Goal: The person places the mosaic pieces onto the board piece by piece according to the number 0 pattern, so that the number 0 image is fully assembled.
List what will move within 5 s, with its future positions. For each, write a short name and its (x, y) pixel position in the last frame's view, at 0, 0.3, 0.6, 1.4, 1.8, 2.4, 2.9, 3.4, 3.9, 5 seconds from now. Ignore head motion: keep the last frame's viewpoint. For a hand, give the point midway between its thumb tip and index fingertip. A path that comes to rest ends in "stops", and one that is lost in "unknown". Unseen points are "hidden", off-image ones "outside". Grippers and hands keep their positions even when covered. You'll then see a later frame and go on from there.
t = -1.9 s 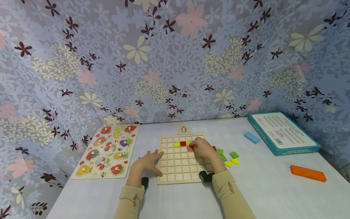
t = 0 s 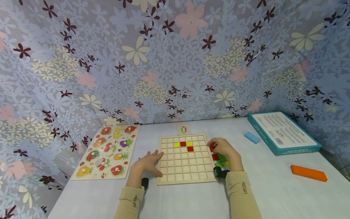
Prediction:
red square tile: (212, 148) (213, 148) (213, 147) (203, 142) (198, 144) (192, 150) (191, 153) stops
right hand: (214, 148) (215, 148) (214, 145) (205, 141) (202, 144) (197, 148) (195, 150) (196, 152) (197, 152) (207, 148)

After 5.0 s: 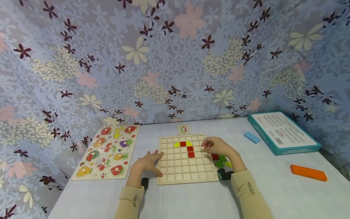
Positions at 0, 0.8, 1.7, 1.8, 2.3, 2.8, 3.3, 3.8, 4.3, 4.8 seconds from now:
red square tile: (215, 157) (215, 156) (216, 153) (215, 151) (206, 152) (199, 154) (193, 159) stops
right hand: (207, 148) (217, 155) (217, 152) (216, 151) (208, 149) (202, 152) (197, 155) (197, 158) stops

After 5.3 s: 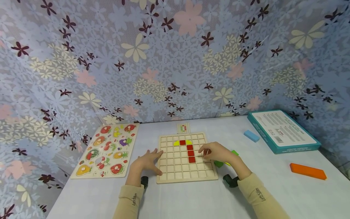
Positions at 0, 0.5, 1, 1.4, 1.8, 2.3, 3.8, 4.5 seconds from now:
yellow quarter-circle tile: (235, 160) (235, 160) (235, 160) (235, 160) (236, 161) (231, 156) (198, 157) (193, 165)
right hand: (205, 155) (219, 157) (233, 160) (237, 162) (237, 162) (231, 157) (202, 157) (199, 164)

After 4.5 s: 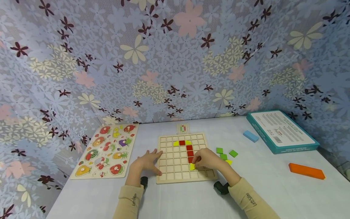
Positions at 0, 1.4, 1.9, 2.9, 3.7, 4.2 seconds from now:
green square tile: (219, 150) (219, 150) (219, 150) (215, 150) (198, 156) (191, 158)
right hand: (198, 164) (211, 151) (220, 149) (216, 148) (201, 154) (194, 156)

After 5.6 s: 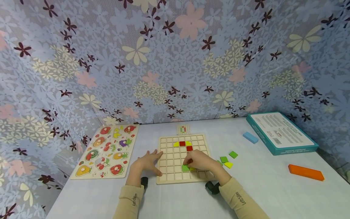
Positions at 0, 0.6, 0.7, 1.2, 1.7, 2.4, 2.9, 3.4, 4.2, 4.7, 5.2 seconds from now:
yellow quarter-circle tile: (229, 165) (229, 165) (229, 165) (229, 165) (229, 165) (230, 166) (224, 159) (214, 155) (192, 154) (180, 158) (178, 166)
right hand: (190, 165) (194, 162) (196, 161) (215, 161) (227, 165) (233, 166) (225, 158) (215, 154) (195, 155) (183, 158) (181, 164)

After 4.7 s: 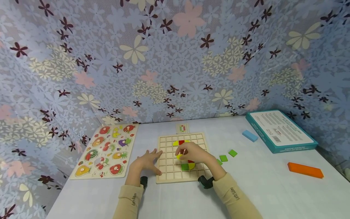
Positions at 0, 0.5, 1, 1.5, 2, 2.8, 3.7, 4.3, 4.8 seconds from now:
yellow quarter-circle tile: (179, 156) (177, 165) stops
green square tile: (232, 153) (232, 153) (232, 153) (232, 153) (232, 153) (232, 153) (232, 153) (231, 152) (226, 145)
right hand: (183, 157) (181, 163) (181, 165) (184, 166) (186, 160) (210, 146) (228, 147) (235, 152) (228, 144)

